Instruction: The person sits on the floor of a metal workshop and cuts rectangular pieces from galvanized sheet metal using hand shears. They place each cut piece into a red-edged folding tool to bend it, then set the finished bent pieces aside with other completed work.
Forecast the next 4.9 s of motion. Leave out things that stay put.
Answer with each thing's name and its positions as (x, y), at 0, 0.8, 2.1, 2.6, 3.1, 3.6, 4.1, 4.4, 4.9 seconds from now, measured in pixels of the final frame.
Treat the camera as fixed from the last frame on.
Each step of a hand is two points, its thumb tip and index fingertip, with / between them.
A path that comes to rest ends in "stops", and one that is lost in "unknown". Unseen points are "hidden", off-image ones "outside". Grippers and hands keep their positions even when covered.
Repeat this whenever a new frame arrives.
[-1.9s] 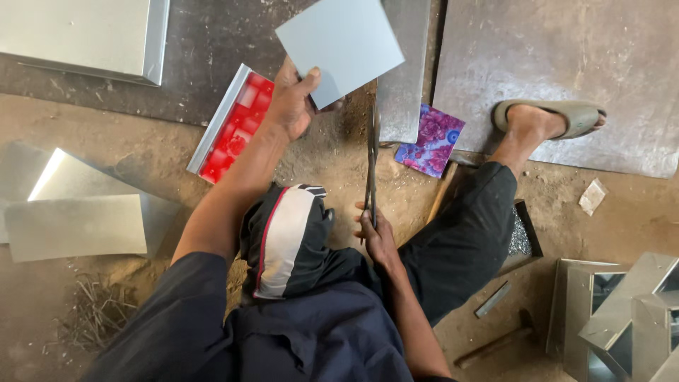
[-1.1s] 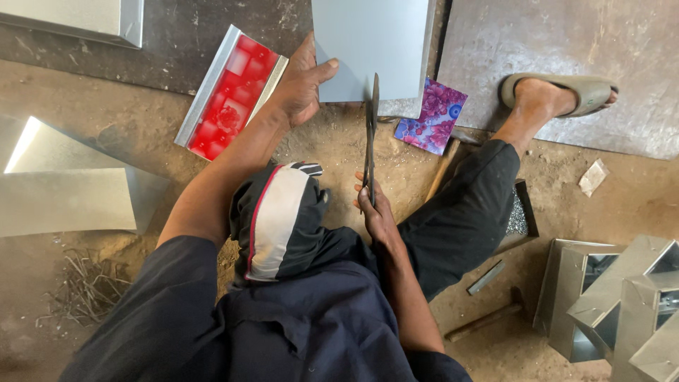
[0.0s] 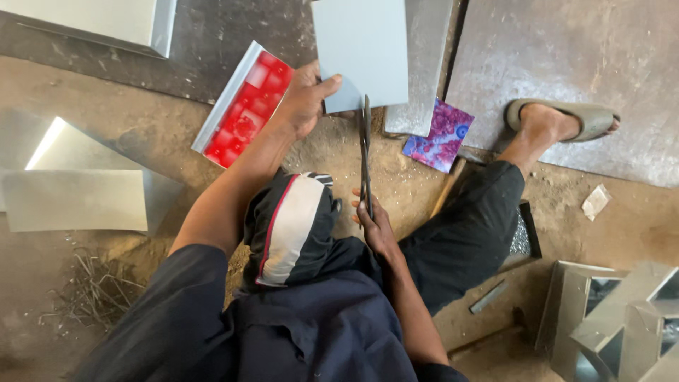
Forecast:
large metal hand shears: (366, 159) (367, 163) (357, 187) (353, 187) (345, 230) stops
pale blue-grey metal sheet: (361, 53) (369, 89) (337, 195) (305, 202) (221, 153) (218, 155) (194, 178) (194, 178) hidden
pale blue-grey cut metal strip: hidden hidden hidden (373, 179) (336, 169) (334, 167) (301, 179) (234, 163) (246, 148)
left hand: (338, 78)/(344, 68) (347, 101)/(353, 90) (336, 171)/(340, 157) (324, 179)/(319, 153) (237, 135)/(226, 117) (247, 140)/(230, 121) (292, 192)/(283, 173) (225, 153)/(217, 135) (227, 160)/(223, 145)
right hand: (361, 203)/(356, 191) (359, 209)/(360, 222) (350, 223)/(352, 236) (351, 230)/(360, 244) (350, 218)/(364, 214) (340, 195)/(352, 191) (306, 221)/(325, 188) (388, 213)/(394, 209) (426, 202)/(433, 200)

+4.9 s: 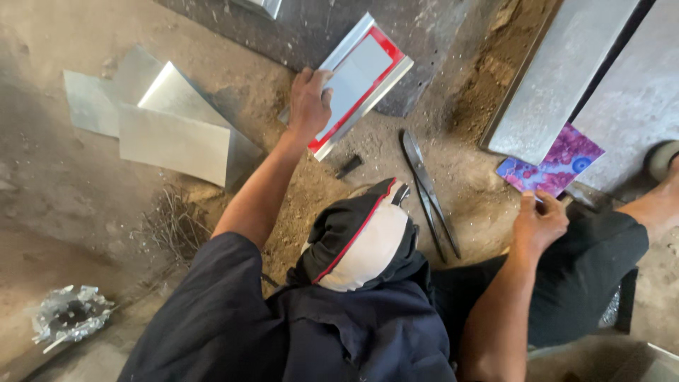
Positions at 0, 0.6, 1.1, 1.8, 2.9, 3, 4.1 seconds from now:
large metal hand shears: (426, 191) (426, 191) (426, 191) (417, 177) (456, 159) (459, 161) (466, 160)
metal sheet with purple floral side: (554, 161) (577, 163) (612, 200) (451, 124) (494, 71) (502, 75) (521, 125)
left hand: (327, 92)/(329, 74) (382, 158)/(386, 145) (455, 189)/(479, 156) (421, 120)/(429, 112) (462, 72)/(468, 49) (470, 75)/(476, 54) (473, 135)/(482, 120)
right hand: (529, 193)/(537, 193) (536, 172)/(557, 180) (517, 215)/(522, 201) (422, 213)/(437, 212) (437, 213)/(434, 199) (440, 215)/(436, 199) (447, 205)/(443, 223)

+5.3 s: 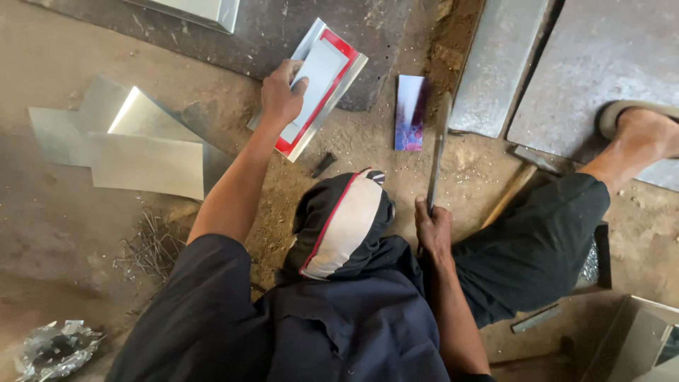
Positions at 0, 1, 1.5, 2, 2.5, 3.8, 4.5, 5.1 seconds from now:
large metal hand shears: (438, 154) (425, 210) (423, 218) (421, 225) (421, 225) (421, 225) (429, 231) (429, 195)
metal sheet with purple floral side: (313, 87) (363, 61) (363, 61) (363, 61) (363, 61) hidden hidden hidden
cut metal strip with purple floral side: (410, 112) (418, 96) (397, 159) (415, 160) (425, 166) (310, 86) (285, 95) (285, 95)
galvanized metal sheet: (147, 164) (147, 164) (147, 164) (147, 164) (147, 164) (147, 164) (133, 167) (7, 129)
left hand: (307, 76)/(301, 61) (411, 134)/(419, 115) (390, 127)/(390, 116) (406, 138)/(409, 129) (402, 152)/(412, 140) (310, 125)/(299, 104) (212, 160)/(162, 140) outside
right hand: (419, 198)/(420, 223) (418, 236)/(429, 244) (412, 179)/(409, 176) (428, 175)/(420, 184) (440, 175)/(427, 184) (446, 208)/(437, 209) (427, 231)/(433, 235) (425, 230)/(426, 225)

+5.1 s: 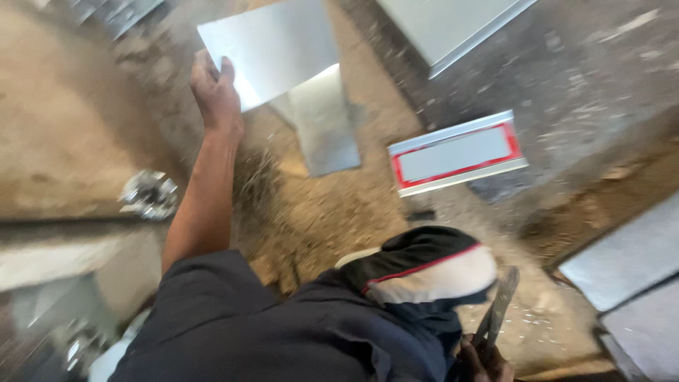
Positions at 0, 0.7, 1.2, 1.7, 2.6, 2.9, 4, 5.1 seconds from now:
large metal hand shears: (496, 316) (561, 312) (579, 330) (553, 309) (557, 308) (528, 295) (538, 291) (533, 286)
galvanized metal sheet: (271, 51) (571, 189) (458, 139) (447, 150) (538, 123) (641, 176) (644, 240) (631, 248)
left hand: (230, 58)/(228, 46) (534, 179)/(533, 154) (412, 143)/(420, 130) (406, 141)/(407, 124) (499, 148)/(513, 129) (590, 185)/(609, 158) (615, 224)/(631, 199) (581, 247)/(601, 232)
right hand: (465, 341)/(466, 337) (496, 322)/(471, 336) (511, 341)/(482, 352) (494, 335)/(480, 344) (502, 316)/(482, 321) (475, 319)/(476, 308) (483, 317)/(485, 303) (480, 309)/(468, 321)

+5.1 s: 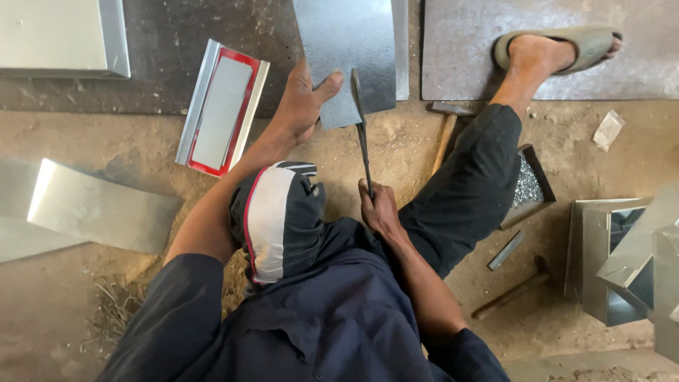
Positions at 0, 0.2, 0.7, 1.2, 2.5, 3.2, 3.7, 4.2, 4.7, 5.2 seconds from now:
large metal hand shears: (362, 133) (365, 129) (364, 138) (366, 130) (359, 164) (346, 178) stops
galvanized metal sheet: (346, 51) (354, 54) (350, 60) (357, 93) (298, 85) (323, 124) (323, 130) (310, 110) (227, 101) (236, 105)
left hand: (340, 79)/(339, 55) (348, 99)/(345, 78) (339, 71)/(335, 45) (346, 107)/(346, 83) (300, 89)/(298, 76) (323, 127)/(317, 106) (276, 105)/(273, 84) (275, 107)/(273, 90) (214, 107)/(205, 90) (220, 116)/(206, 97)
right hand: (362, 182)/(367, 197) (362, 180)/(360, 185) (363, 181)/(362, 189) (365, 182)/(364, 187) (357, 185)/(372, 196) (355, 138)/(360, 156) (364, 153)/(360, 165) (350, 140)/(343, 148) (404, 143)/(413, 140) (390, 152)/(393, 147)

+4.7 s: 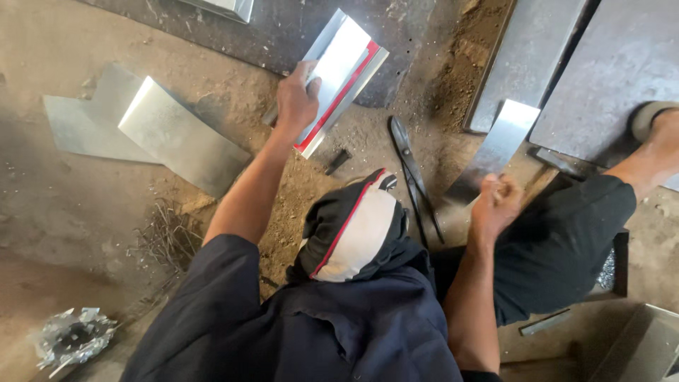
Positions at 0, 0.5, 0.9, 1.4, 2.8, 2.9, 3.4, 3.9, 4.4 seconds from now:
galvanized metal sheet: (333, 72) (340, 78) (333, 87) stops
galvanized cut metal strip: (493, 151) (497, 147) (451, 108) (433, 133) (456, 155) (457, 156) (435, 159) (407, 151) (431, 151)
left hand: (320, 75)/(318, 55) (321, 84)/(316, 62) (380, 135)/(382, 101) (406, 133)/(407, 118) (388, 110)/(401, 98) (383, 115)/(398, 104) (343, 108)/(342, 84) (392, 140)/(379, 127) (380, 159)/(383, 129)
right hand: (492, 175)/(503, 175) (471, 178)/(476, 173) (452, 169)/(456, 163) (458, 174)/(447, 164) (483, 166)/(470, 160) (497, 174)/(481, 163) (477, 168)/(469, 159) (434, 160)/(433, 157) (467, 151)/(457, 148)

